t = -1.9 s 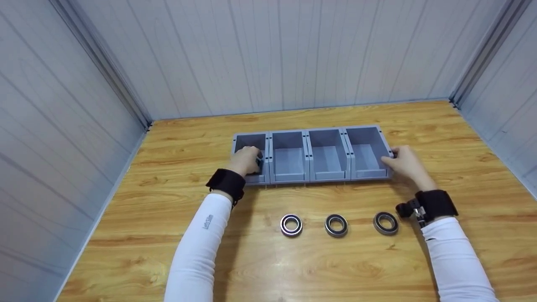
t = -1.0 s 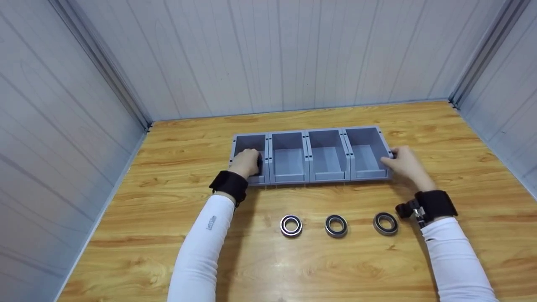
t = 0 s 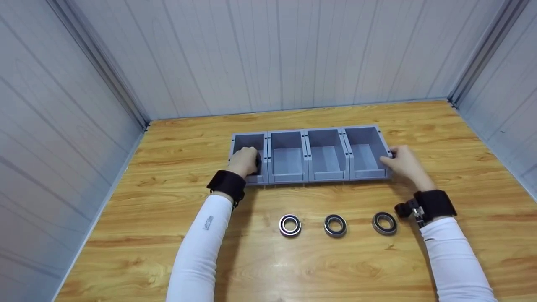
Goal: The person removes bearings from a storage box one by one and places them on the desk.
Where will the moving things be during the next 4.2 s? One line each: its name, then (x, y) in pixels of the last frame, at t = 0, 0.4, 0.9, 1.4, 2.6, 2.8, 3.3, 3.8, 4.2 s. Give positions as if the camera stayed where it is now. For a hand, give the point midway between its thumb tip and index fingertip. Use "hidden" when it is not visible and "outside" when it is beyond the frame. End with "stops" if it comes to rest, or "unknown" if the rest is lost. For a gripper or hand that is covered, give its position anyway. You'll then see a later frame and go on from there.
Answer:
black and silver ball bearing: (255, 164) (254, 163) (253, 161) (253, 159) (252, 154) stops
left hand: (252, 164) (251, 163) (253, 160) (254, 156) stops

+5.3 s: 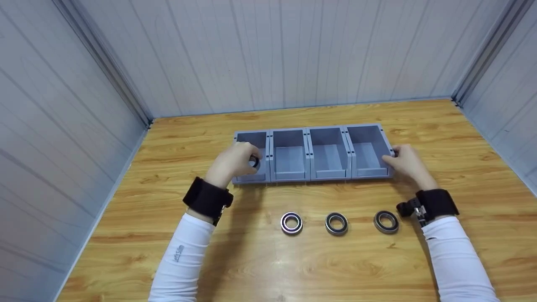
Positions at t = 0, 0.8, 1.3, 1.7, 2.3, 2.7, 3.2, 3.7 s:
black and silver ball bearing: (252, 161) (250, 171) (249, 178) (250, 186) (250, 198) (249, 205) (249, 210) (248, 215)
left hand: (255, 163) (253, 173) (252, 182) (252, 191) (254, 203) (252, 209) (252, 213) (249, 219)

